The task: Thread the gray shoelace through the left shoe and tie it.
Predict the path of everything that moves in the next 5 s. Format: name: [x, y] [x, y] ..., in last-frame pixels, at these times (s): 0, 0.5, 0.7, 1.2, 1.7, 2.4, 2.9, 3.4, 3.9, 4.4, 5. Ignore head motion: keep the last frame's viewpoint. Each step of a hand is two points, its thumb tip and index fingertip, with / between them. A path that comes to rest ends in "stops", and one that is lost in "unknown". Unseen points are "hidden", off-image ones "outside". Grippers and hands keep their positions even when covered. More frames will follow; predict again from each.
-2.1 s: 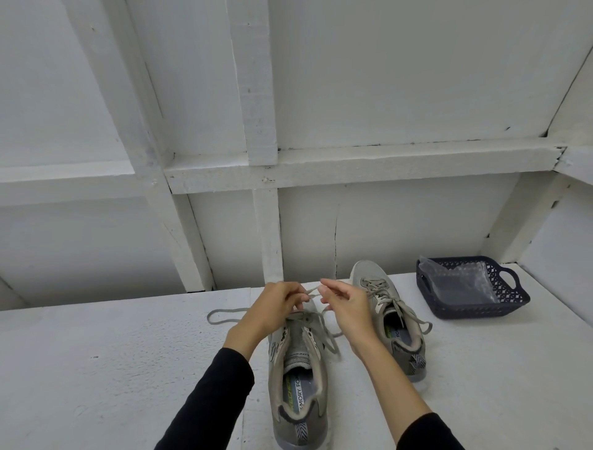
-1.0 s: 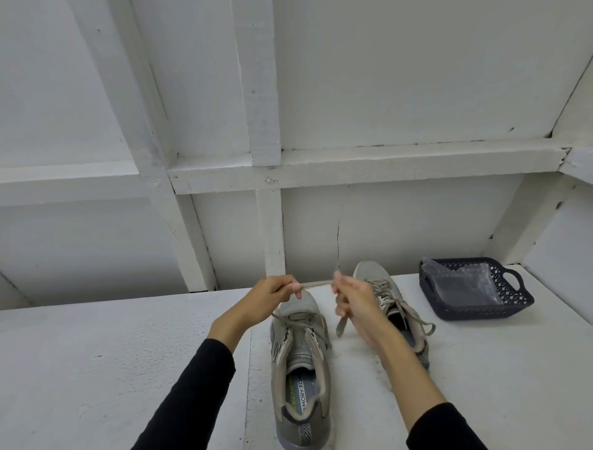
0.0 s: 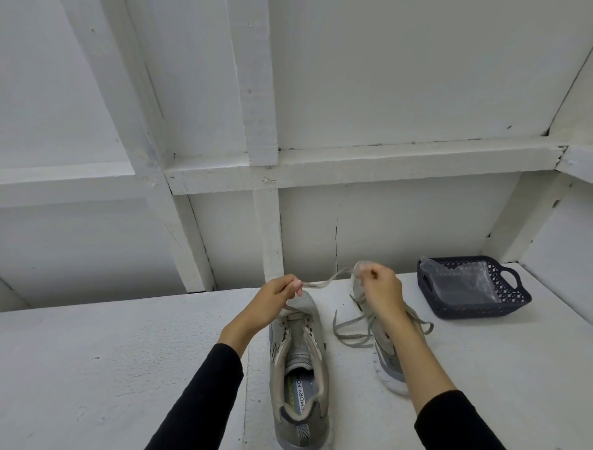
gray shoelace: [322, 283] [318, 288] [313, 274] [315, 262] [291, 264] [294, 260] [305, 256] [302, 256] [306, 259] [302, 271] [298, 269]
left hand: [299, 280]/[298, 297] [310, 282]/[311, 299] [294, 282]/[304, 288] [290, 320]/[291, 295] [307, 321]/[288, 298] [309, 326]/[294, 296] [300, 269]/[307, 263] [300, 255]/[305, 266] [295, 254]/[300, 270] [287, 251]/[295, 263] [279, 248]/[287, 259]
right hand: [363, 266]/[359, 280] [325, 279]/[322, 299] [325, 264]/[321, 276] [321, 246]/[319, 256] [288, 245]/[290, 257] [292, 237]/[291, 249] [308, 232]/[307, 246] [311, 238]/[314, 250] [320, 258]/[318, 261] [308, 309]/[308, 305] [305, 305]/[301, 310]

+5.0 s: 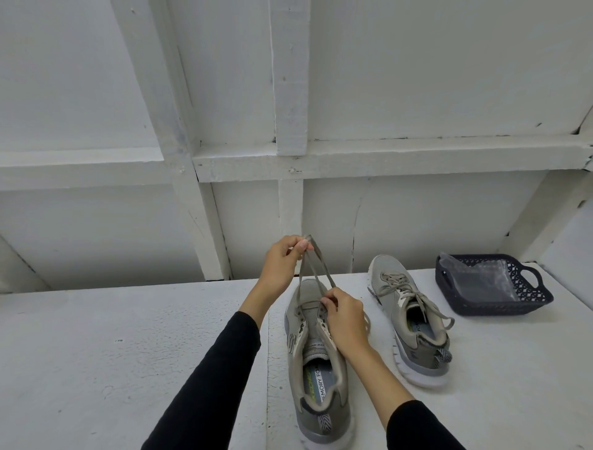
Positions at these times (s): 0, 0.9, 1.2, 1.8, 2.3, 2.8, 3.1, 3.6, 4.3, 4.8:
gray shoelace: [322, 260] [324, 270] [314, 288] [306, 277] [315, 257] [318, 260] [314, 269] [309, 265] [303, 281] [295, 259]
left hand: [305, 239]/[312, 249] [277, 243]/[287, 247] [292, 260]/[291, 269] [296, 262]/[280, 293] [277, 260]/[285, 268] [284, 266]/[289, 271] [280, 258]/[288, 265] [256, 258]/[253, 271] [300, 267]/[297, 286] [237, 257]/[238, 267]
right hand: [327, 297]/[322, 301] [376, 251]/[367, 260] [358, 300]/[367, 292] [311, 280]/[306, 289] [347, 256]/[342, 264] [346, 260]/[347, 260] [340, 262]/[340, 281] [350, 261]/[347, 258] [314, 273]/[298, 293] [339, 255]/[335, 267]

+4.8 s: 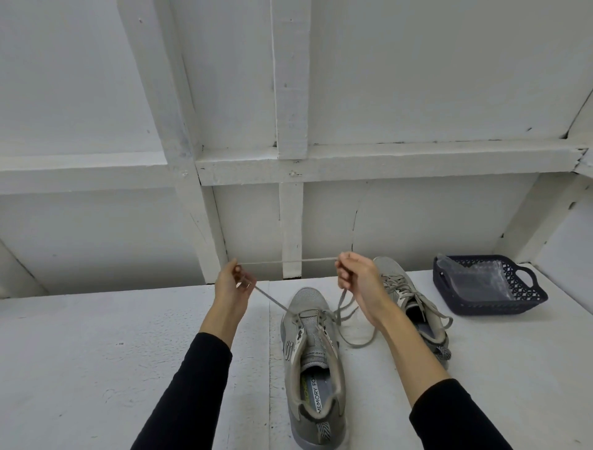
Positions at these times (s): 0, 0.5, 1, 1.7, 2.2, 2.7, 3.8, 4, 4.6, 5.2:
gray shoelace: [296, 261] [318, 279] [309, 264] [308, 288] [315, 295] [314, 312] [326, 317] stops
left hand: [239, 259]/[240, 268] [309, 268]/[318, 270] [268, 252]/[276, 258] [292, 280]/[294, 278] [308, 290]/[309, 292] [308, 303]/[309, 309] [317, 324]/[314, 332] [319, 322]/[316, 332] [320, 316]/[322, 316] [317, 324]/[276, 312]
right hand: [339, 256]/[336, 267] [330, 263]/[333, 260] [337, 268]/[330, 271] [328, 285]/[324, 284] [324, 294]/[327, 293] [317, 322]/[329, 327] [334, 322]/[330, 331] [334, 322]/[329, 331] [327, 317]/[326, 318] [335, 326]/[337, 333]

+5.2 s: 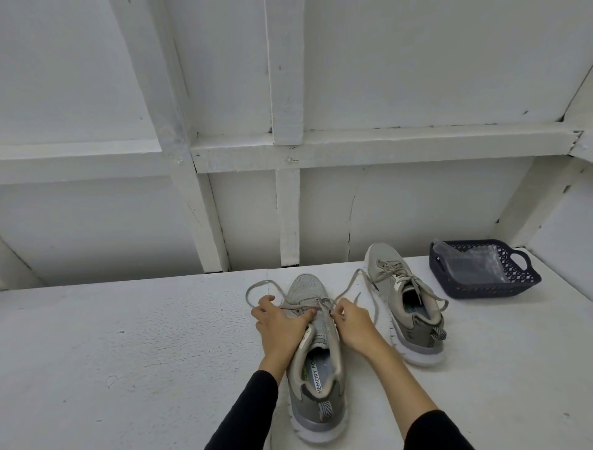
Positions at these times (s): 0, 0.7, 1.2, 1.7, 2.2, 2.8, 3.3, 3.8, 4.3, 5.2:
gray shoelace: [323, 303] [306, 289] [314, 291] [333, 292] [328, 275] [321, 284] [316, 289] [320, 295] [338, 305] [335, 295]
gray sneaker, partly laced: [317, 356] [300, 339] stops
left hand: [315, 309]/[274, 298] [295, 292]/[265, 283] [293, 295]/[276, 274] [295, 293]/[271, 280] [293, 292]/[288, 288] [302, 291]/[302, 284] [302, 289]/[303, 283] [292, 291]/[291, 286] stops
right hand: [333, 310]/[335, 317] [312, 283]/[311, 292] [318, 295]/[323, 297] [338, 244]/[341, 258] [336, 259]/[336, 271] [327, 290]/[331, 279] [323, 283]/[315, 289] [325, 301]/[318, 296] [342, 326]/[349, 318] [334, 256]/[334, 259]

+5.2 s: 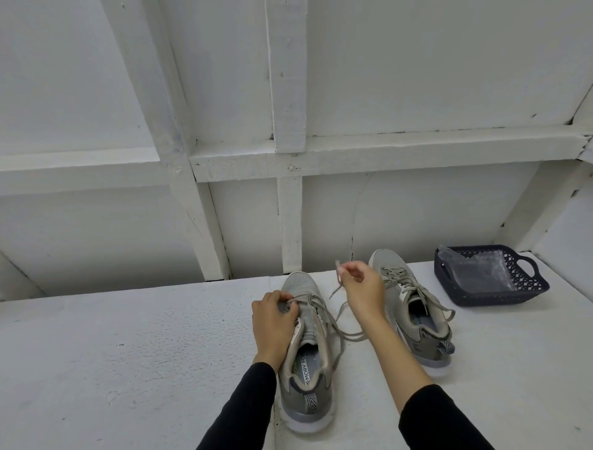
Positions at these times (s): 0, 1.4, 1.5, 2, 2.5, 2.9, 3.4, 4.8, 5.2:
gray shoelace: [340, 306] [301, 303] [300, 303] [292, 303] [292, 306] [292, 307] [290, 302] [316, 304] [315, 304]
left hand: [294, 301]/[294, 299] [281, 307]/[284, 315] [281, 308]/[283, 316] [282, 309]/[286, 313] [282, 309]/[287, 312] [281, 309]/[286, 313] [245, 296]/[254, 291] [261, 284]/[265, 300] [273, 291]/[272, 302]
right hand: [339, 265]/[338, 269] [303, 298]/[302, 299] [304, 300]/[303, 302] [296, 294]/[294, 298] [295, 304]/[294, 306] [291, 304]/[290, 308] [300, 308]/[317, 295] [366, 276]/[358, 277] [325, 310]/[314, 303]

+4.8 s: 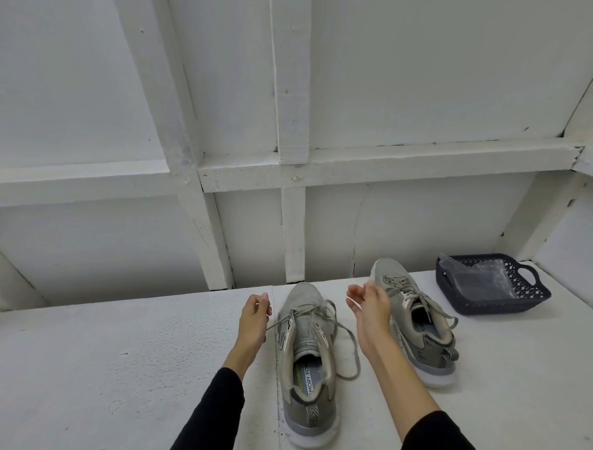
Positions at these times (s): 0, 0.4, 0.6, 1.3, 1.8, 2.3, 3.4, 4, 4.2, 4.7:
gray shoelace: [320, 313] [318, 312] [324, 315] [316, 313] [310, 312] [300, 312] [294, 315] [295, 312] [295, 312] [304, 308]
left hand: [265, 292]/[269, 308] [277, 299]/[276, 310] [278, 301]/[276, 310] [262, 303]/[263, 319] [288, 310]/[289, 317] [244, 318]/[248, 311] [287, 312]/[289, 324] [293, 308]/[293, 313] [289, 312]/[291, 312] [277, 328]/[282, 324]
right hand: [369, 284]/[361, 285] [328, 318]/[317, 311] [355, 287]/[342, 302] [332, 325]/[328, 321] [323, 313]/[320, 318] [330, 312]/[328, 319] [299, 313]/[301, 320] [303, 308]/[305, 311] [308, 311]/[304, 313] [321, 297]/[310, 299]

